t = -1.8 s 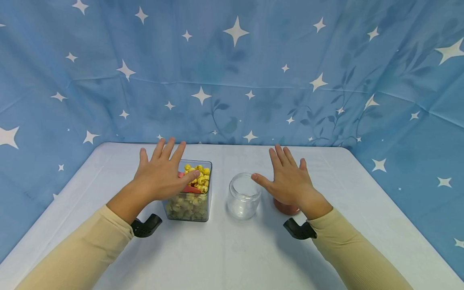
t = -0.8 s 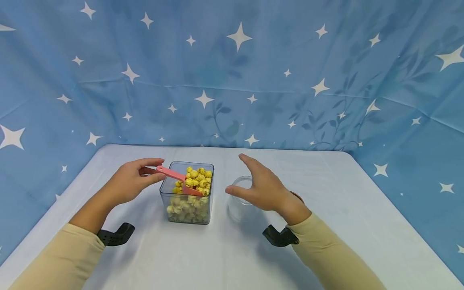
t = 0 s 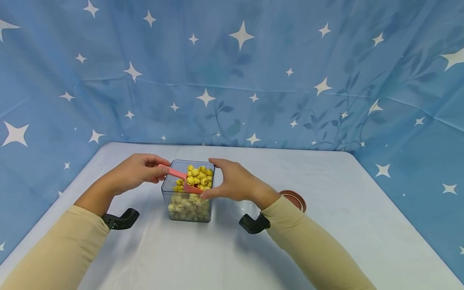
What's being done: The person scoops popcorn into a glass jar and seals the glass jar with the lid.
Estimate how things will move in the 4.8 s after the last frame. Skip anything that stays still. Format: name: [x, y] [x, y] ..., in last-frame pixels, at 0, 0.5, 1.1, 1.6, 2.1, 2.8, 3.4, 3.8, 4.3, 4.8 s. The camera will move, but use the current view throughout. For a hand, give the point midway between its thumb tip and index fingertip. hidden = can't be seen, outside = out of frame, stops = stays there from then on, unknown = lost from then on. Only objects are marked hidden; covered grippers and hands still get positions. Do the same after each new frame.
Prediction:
pink plastic scoop: [184, 179] [182, 177] [180, 176] [181, 177] [178, 175] [178, 173] [178, 170] [176, 169] [173, 169] [175, 166]
left hand: [173, 168] [167, 167] [161, 168] [164, 168] [159, 168] [159, 166] [159, 164] [156, 165] [152, 165] [153, 161]

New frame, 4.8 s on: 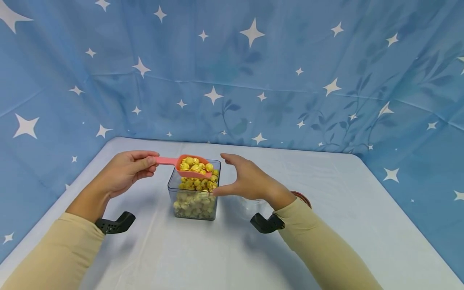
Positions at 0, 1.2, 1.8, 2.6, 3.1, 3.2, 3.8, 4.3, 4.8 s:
pink plastic scoop: [183, 164] [220, 163] [228, 171] [230, 171] [230, 169] [229, 168] [217, 165] [192, 161] [176, 159]
left hand: [159, 158] [198, 154] [209, 156] [211, 155] [209, 155] [208, 154] [194, 153] [166, 148] [150, 144]
right hand: [220, 173] [260, 190] [260, 190] [260, 191] [261, 190] [260, 190] [258, 185] [237, 172] [216, 174]

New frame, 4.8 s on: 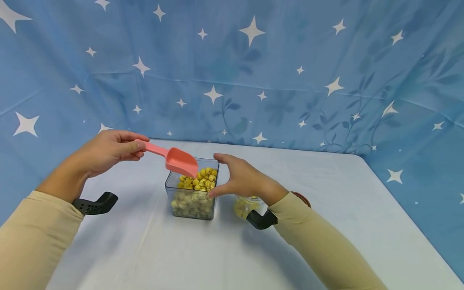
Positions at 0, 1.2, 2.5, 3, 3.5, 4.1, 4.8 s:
pink plastic scoop: [174, 158] [178, 164] [185, 172] [187, 171] [188, 171] [190, 171] [188, 166]
left hand: [148, 143] [178, 151] [177, 157] [176, 156] [173, 157] [175, 158] [169, 156]

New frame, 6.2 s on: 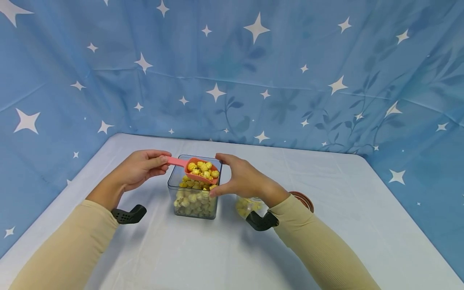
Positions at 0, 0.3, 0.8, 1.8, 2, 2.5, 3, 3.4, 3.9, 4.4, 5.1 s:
pink plastic scoop: [193, 167] [190, 166] [188, 162] [212, 158] [222, 159] [227, 164] [228, 167] [230, 167] [230, 167] [225, 162] [180, 157]
left hand: [171, 157] [169, 156] [167, 153] [189, 146] [198, 147] [206, 149] [212, 151] [213, 150] [213, 150] [203, 145] [155, 139]

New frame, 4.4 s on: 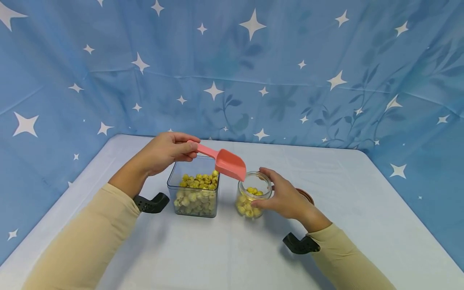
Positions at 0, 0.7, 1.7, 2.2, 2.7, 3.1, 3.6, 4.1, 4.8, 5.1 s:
pink plastic scoop: [223, 160] [178, 156] [175, 166] [180, 172] [182, 177] [187, 179] [189, 179] [192, 179] [194, 173] [195, 167]
left hand: [201, 145] [153, 140] [169, 145] [177, 155] [171, 161] [175, 162] [175, 164] [179, 164] [179, 160] [175, 156]
right hand: [258, 186] [239, 171] [214, 171] stops

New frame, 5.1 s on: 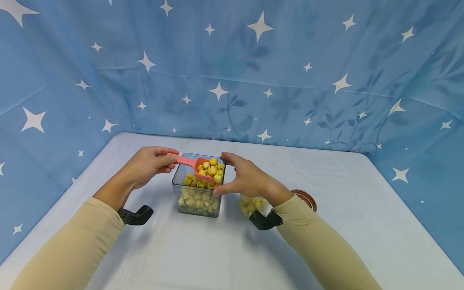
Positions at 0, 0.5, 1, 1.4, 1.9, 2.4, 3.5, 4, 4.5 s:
pink plastic scoop: [199, 167] [199, 163] [198, 163] [196, 167] [190, 171] [192, 172] [203, 155] [225, 161] [232, 166]
left hand: [181, 155] [178, 155] [177, 155] [175, 157] [172, 161] [173, 161] [180, 147] [202, 149] [213, 150]

